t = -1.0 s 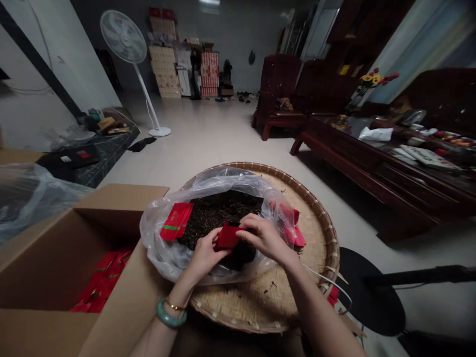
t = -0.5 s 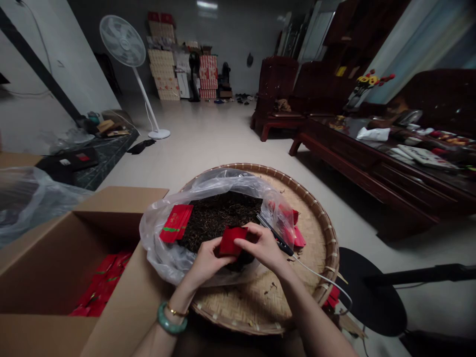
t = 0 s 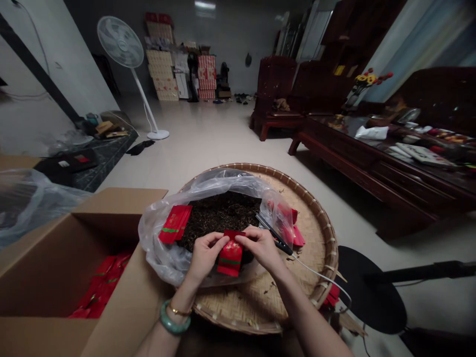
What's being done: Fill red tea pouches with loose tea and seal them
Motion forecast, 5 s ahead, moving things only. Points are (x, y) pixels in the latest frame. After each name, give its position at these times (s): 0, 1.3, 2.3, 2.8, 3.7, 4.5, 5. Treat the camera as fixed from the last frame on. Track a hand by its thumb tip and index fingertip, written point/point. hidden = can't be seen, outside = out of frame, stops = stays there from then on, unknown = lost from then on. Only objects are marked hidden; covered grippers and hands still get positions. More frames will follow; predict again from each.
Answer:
red tea pouch with green stripe: (231, 255) (235, 262) (238, 243) (235, 246) (236, 238) (233, 250) (228, 210)
black handheld heat sealer: (276, 236) (256, 244) (258, 228) (252, 230) (261, 227) (274, 237) (274, 237)
left hand: (231, 238)/(230, 239) (249, 261)/(244, 248) (248, 262)/(237, 256) (248, 261)/(238, 255) (247, 258)/(238, 251) (231, 227)/(235, 232) (216, 230)/(217, 220)
right hand: (236, 237)/(238, 245) (257, 255)/(250, 237) (257, 232)/(250, 225) (248, 238)/(245, 226) (259, 224)/(257, 218) (237, 235)/(238, 232) (241, 223)/(250, 201)

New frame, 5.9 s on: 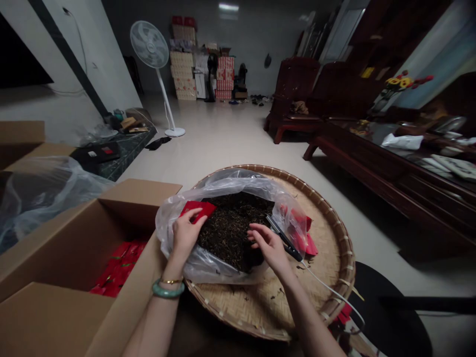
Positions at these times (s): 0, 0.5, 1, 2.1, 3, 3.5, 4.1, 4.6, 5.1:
red tea pouch with green stripe: (198, 211) (240, 246) (245, 242) (246, 237) (248, 244) (238, 238) (230, 232) stops
left hand: (205, 216)/(202, 210) (245, 237)/(239, 233) (241, 240)/(239, 236) (240, 238)/(238, 235) (242, 251)/(249, 231) (237, 243)/(238, 230) (232, 238)/(227, 224) stops
right hand: (252, 231)/(248, 225) (249, 233)/(244, 219) (260, 231)/(253, 229) (255, 240)/(248, 234) (255, 235)/(242, 244) (263, 221)/(248, 232) (254, 255)/(244, 243) (255, 234)/(250, 226) (261, 224)/(257, 223)

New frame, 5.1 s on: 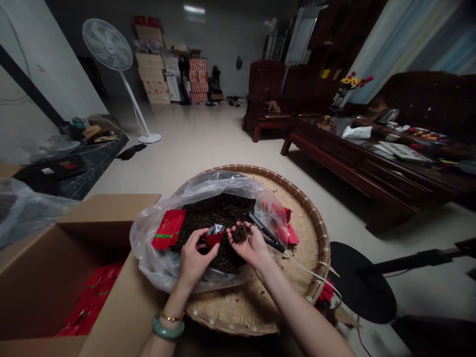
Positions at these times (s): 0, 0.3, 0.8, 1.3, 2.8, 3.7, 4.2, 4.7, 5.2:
handful of loose tea leaves: (239, 234) (242, 237) (244, 234) (246, 222) (227, 228) hidden hidden hidden hidden
left hand: (215, 243)/(210, 230) (216, 243)/(211, 231) (219, 244)/(214, 232) (223, 245)/(221, 232) stops
right hand: (243, 224)/(239, 224) (241, 226)/(238, 221) (244, 226)/(240, 224) (252, 209)/(244, 210) (230, 236)/(221, 220) (233, 231)/(221, 217) (229, 234)/(219, 227) (226, 241)/(218, 240) (226, 236)/(220, 236)

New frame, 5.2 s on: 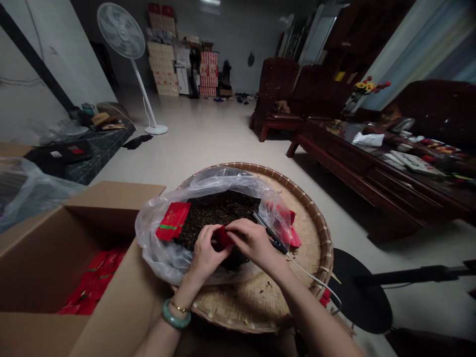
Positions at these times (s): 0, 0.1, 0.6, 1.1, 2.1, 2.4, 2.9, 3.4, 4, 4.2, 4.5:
red tea pouch with green stripe: (222, 237) (221, 237) (224, 237) (222, 241) (225, 243) (227, 245) (234, 253) (233, 243) (232, 242) (233, 241) (234, 237)
black handheld heat sealer: (271, 236) (271, 236) (271, 236) (271, 236) (271, 236) (264, 228) (254, 237) (255, 227) (255, 227) (255, 227) (268, 225)
left hand: (228, 243)/(224, 229) (228, 243)/(224, 229) (228, 243)/(223, 229) (228, 248)/(223, 226) (236, 241)/(233, 235) (237, 243)/(234, 236) (244, 254)/(241, 243) (241, 257)/(234, 253) (242, 255)/(234, 250) stops
right hand: (232, 233)/(226, 232) (229, 239)/(224, 234) (231, 232)/(227, 229) (231, 243)/(224, 244) (249, 226)/(248, 219) (258, 233)/(259, 218) (249, 244)/(243, 231) (250, 229)/(244, 220) (249, 231)/(245, 221) (249, 232)/(244, 223) (258, 228)/(255, 218)

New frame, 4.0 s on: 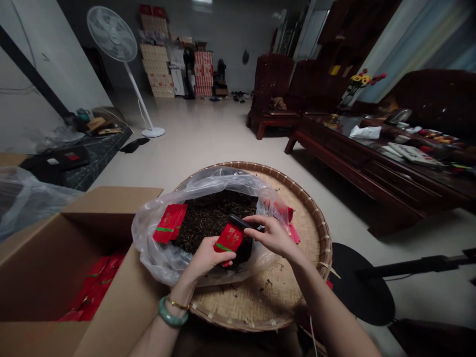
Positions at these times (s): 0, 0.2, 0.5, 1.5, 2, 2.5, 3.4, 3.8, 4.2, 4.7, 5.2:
red tea pouch with green stripe: (170, 223) (170, 223) (170, 223) (170, 223) (170, 223) (174, 221) (225, 248) (225, 251) (224, 244) (222, 237) (227, 241)
black handheld heat sealer: (249, 226) (250, 226) (263, 223) (276, 240) stops
left hand: (238, 255)/(231, 250) (238, 255)/(231, 251) (237, 254)/(230, 249) (228, 224)/(233, 225) (200, 225)/(203, 215) (168, 219)/(171, 220) (225, 243)/(220, 234) (225, 243)/(225, 236) (222, 243)/(223, 241) (221, 240)/(220, 237) (212, 232)/(222, 231)
right hand: (244, 231)/(241, 221) (245, 231)/(240, 222) (254, 227)/(251, 217) (236, 239)/(241, 238) (215, 221)/(213, 204) (247, 224)/(237, 226) (237, 237)/(230, 222) (237, 236)/(232, 235) (236, 238)/(233, 240) (239, 235)/(239, 232) (237, 237)/(228, 238)

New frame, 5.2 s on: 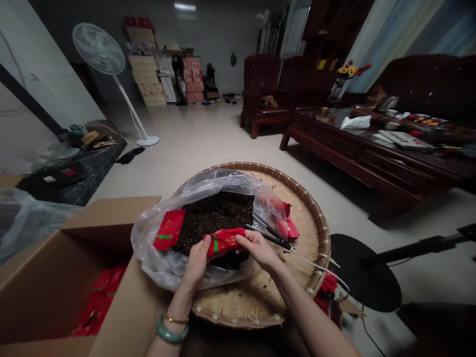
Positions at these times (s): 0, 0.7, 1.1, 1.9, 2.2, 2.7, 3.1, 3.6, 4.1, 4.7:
red tea pouch with green stripe: (225, 242) (216, 236) (211, 235) (209, 234) (210, 234) (213, 235) (221, 234) (217, 235) (216, 238) (215, 241)
handful of loose tea leaves: hidden hidden hidden (235, 232) (235, 229) (241, 228) (242, 217) (227, 221) hidden hidden
left hand: (210, 235)/(220, 233) (218, 242)/(213, 228) (217, 242)/(209, 229) (216, 241)/(206, 229) (217, 241)/(207, 229) (219, 241)/(210, 229) (224, 241)/(217, 228) stops
right hand: (234, 237)/(226, 238) (237, 229)/(231, 227) (230, 256)/(220, 238) (237, 227)/(229, 220) (240, 218)/(230, 217) (241, 219)/(237, 215) (246, 205)/(241, 204) (242, 204)/(225, 206) (246, 209)/(239, 206) (229, 226)/(227, 217)

